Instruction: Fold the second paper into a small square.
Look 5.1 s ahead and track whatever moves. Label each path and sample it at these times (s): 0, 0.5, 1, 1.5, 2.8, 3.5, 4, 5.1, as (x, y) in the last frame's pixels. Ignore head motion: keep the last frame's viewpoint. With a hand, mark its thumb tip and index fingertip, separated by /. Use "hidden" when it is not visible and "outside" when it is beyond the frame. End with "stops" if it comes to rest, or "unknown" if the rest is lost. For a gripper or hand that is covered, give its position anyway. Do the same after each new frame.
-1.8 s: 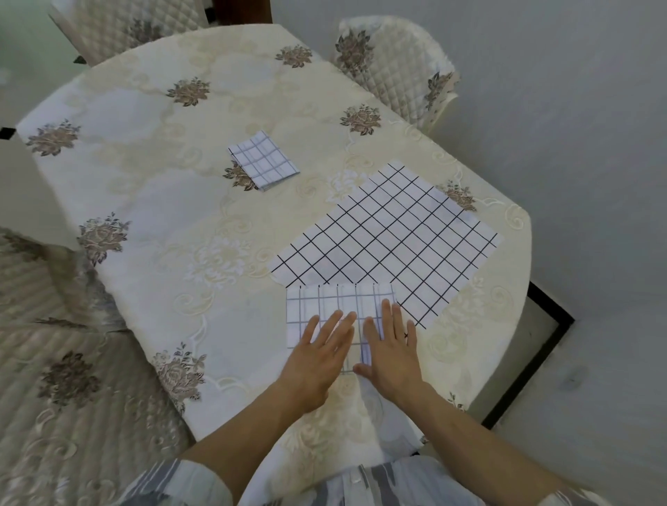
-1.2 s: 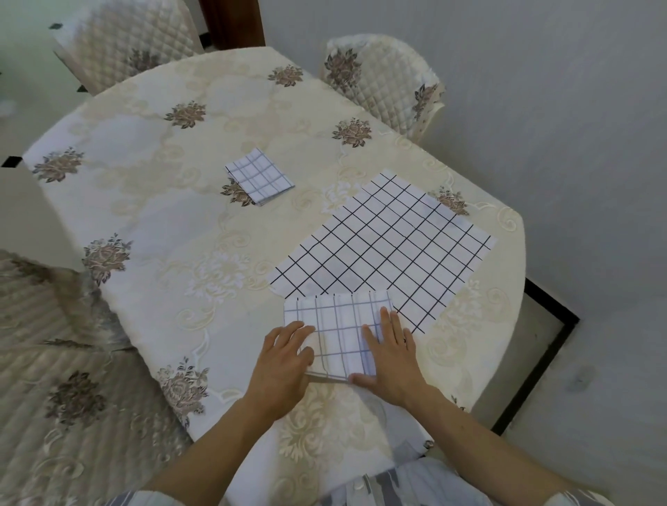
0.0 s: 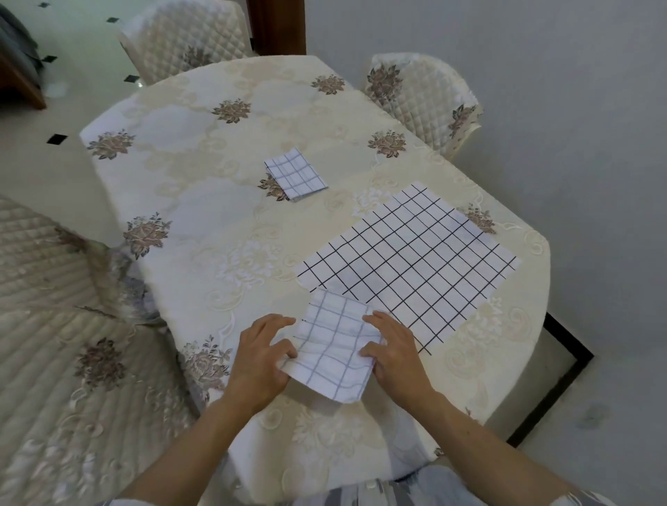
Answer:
small folded grid-patterned paper: (331, 345) (342, 357) (339, 358) (343, 339) (351, 336) stops
left hand: (286, 364)/(290, 359) (306, 397)/(306, 388) (297, 373)/(306, 363) (309, 356)/(296, 366) (306, 362)/(318, 332) (344, 339)/(334, 303) (321, 338)/(309, 303) (307, 354)/(325, 339)
right hand: (369, 353)/(367, 357) (379, 374)/(380, 373) (385, 378)/(376, 373) (380, 369)/(386, 375) (356, 352)/(362, 320) (373, 344)/(384, 314) (372, 341)/(388, 312) (365, 363)/(387, 320)

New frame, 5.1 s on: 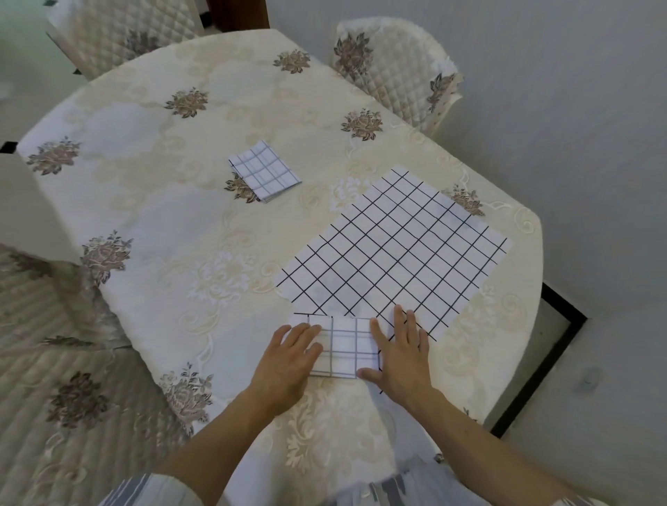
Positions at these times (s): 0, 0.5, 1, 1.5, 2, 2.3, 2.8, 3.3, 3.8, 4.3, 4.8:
small folded grid-patterned paper: (343, 346) (327, 343) (297, 387) (237, 424) (119, 465) outside outside (5, 294) (10, 279) (126, 225) (222, 221)
left hand: (294, 371)/(312, 352) (288, 361)/(287, 359) (250, 383)/(245, 384) (175, 439)/(173, 439) outside outside outside outside outside (4, 171)/(23, 140) (136, 177)/(147, 158)
right hand: (356, 371)/(376, 322) (339, 372)/(347, 322) (342, 374)/(342, 380) (277, 410)/(276, 411) (130, 464)/(127, 472) outside outside outside outside (107, 211)/(103, 212) (224, 200)/(230, 200)

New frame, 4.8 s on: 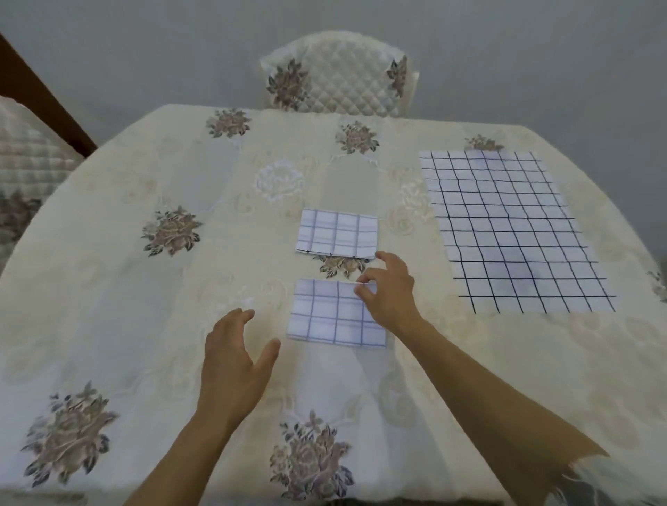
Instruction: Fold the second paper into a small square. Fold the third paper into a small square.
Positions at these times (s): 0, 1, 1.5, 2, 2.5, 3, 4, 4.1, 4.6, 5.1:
small folded grid-patterned paper: (339, 313) (346, 301) stops
left hand: (273, 341)/(252, 312) outside/(232, 487) outside unknown
right hand: (359, 285)/(360, 281) outside/(567, 469) outside unknown

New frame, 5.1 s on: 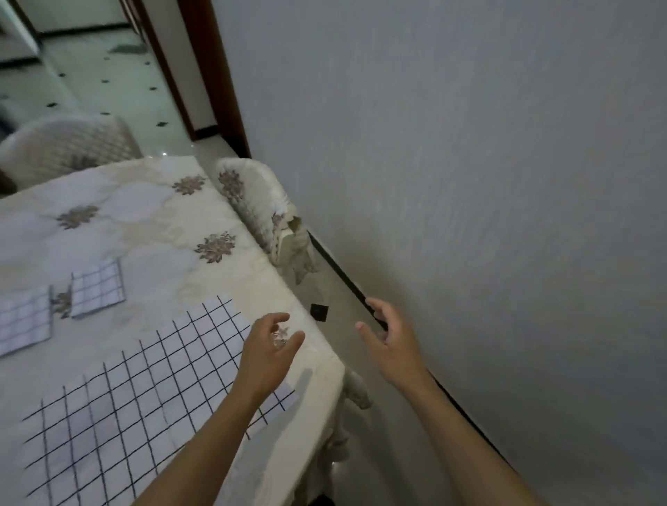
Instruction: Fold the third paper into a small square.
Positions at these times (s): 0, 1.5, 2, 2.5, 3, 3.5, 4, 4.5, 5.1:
large white grid-patterned paper: (151, 407) (151, 407) (151, 407) (151, 407) (151, 407) (163, 406) (161, 404) (179, 378) (215, 342)
left hand: (300, 331)/(290, 314) (218, 332)/(199, 345) (202, 376)/(188, 395) (239, 363)/(226, 394) (279, 350)/(267, 373) (273, 371)/(265, 375) (255, 378)/(253, 375) (263, 381)/(262, 374) (295, 356)/(297, 359)
right hand: (358, 321)/(366, 299) (238, 259)/(216, 255) (200, 284)/(177, 283) (203, 315)/(182, 322) (254, 327)/(227, 336) (252, 328)/(231, 335) (228, 310)/(228, 311) (240, 291)/(241, 291) (248, 262)/(249, 263)

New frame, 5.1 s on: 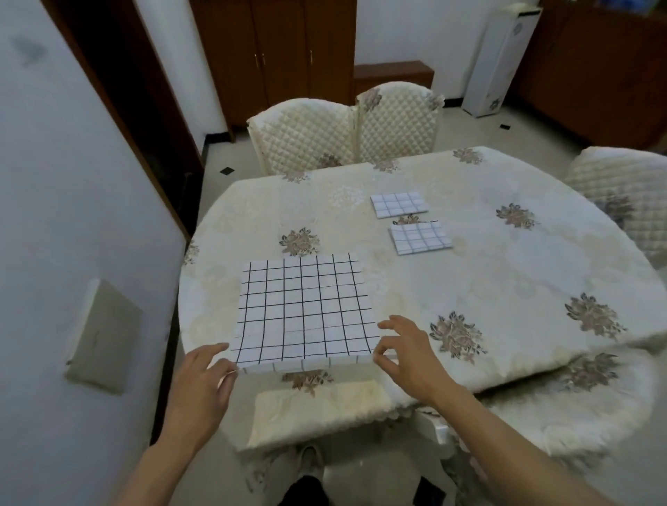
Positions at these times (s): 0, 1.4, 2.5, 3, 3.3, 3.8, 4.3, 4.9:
large white grid-patterned paper: (304, 313) (298, 297) stops
left hand: (231, 375)/(233, 378) (243, 259)/(245, 260) (248, 287)/(247, 278) (243, 318)/(240, 311) (245, 365)/(242, 356) (231, 350)/(229, 339) (222, 321)/(225, 319) (268, 317)/(264, 293)
right hand: (375, 353)/(376, 356) (347, 257)/(347, 256) (333, 278)/(336, 269) (338, 309)/(340, 298) (339, 342)/(342, 330) (318, 342)/(327, 326) (295, 336)/(316, 318) (308, 312)/(327, 292)

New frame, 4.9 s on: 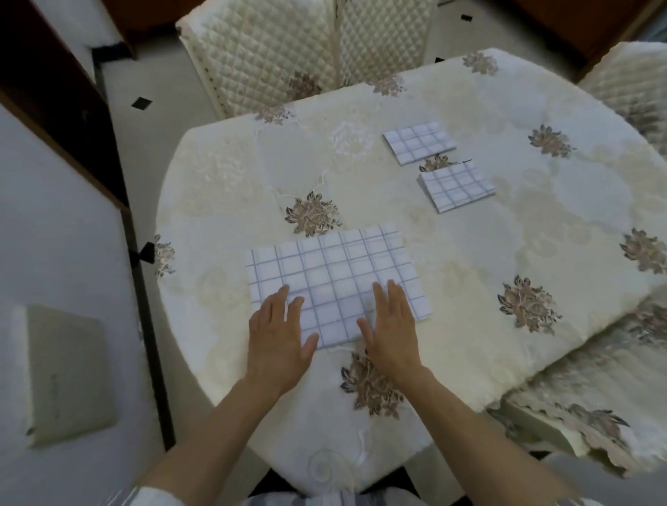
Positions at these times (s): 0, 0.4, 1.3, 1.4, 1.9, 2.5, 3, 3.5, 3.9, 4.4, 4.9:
large white grid-patterned paper: (336, 286) (336, 286) (336, 286) (336, 286) (336, 286) (336, 286) (335, 289) (340, 303) (358, 309) (373, 310) (374, 308)
left hand: (315, 336)/(298, 303) (322, 332)/(305, 300) (281, 345)/(269, 311) (271, 348)/(261, 314) (266, 374)/(263, 344) (264, 357)/(269, 340) (266, 365)/(265, 356) (321, 388)/(321, 381) (311, 389)/(322, 352) (297, 338)/(296, 331) (299, 325)/(301, 320)
right hand: (361, 316)/(378, 284) (367, 315)/(384, 284) (379, 320)/(396, 292) (378, 323)/(393, 294) (333, 351)/(340, 339) (323, 361)/(339, 330) (324, 364)/(343, 330) (348, 377)/(349, 360) (378, 376)/(379, 385) (397, 377)/(402, 379) (394, 384)/(409, 373)

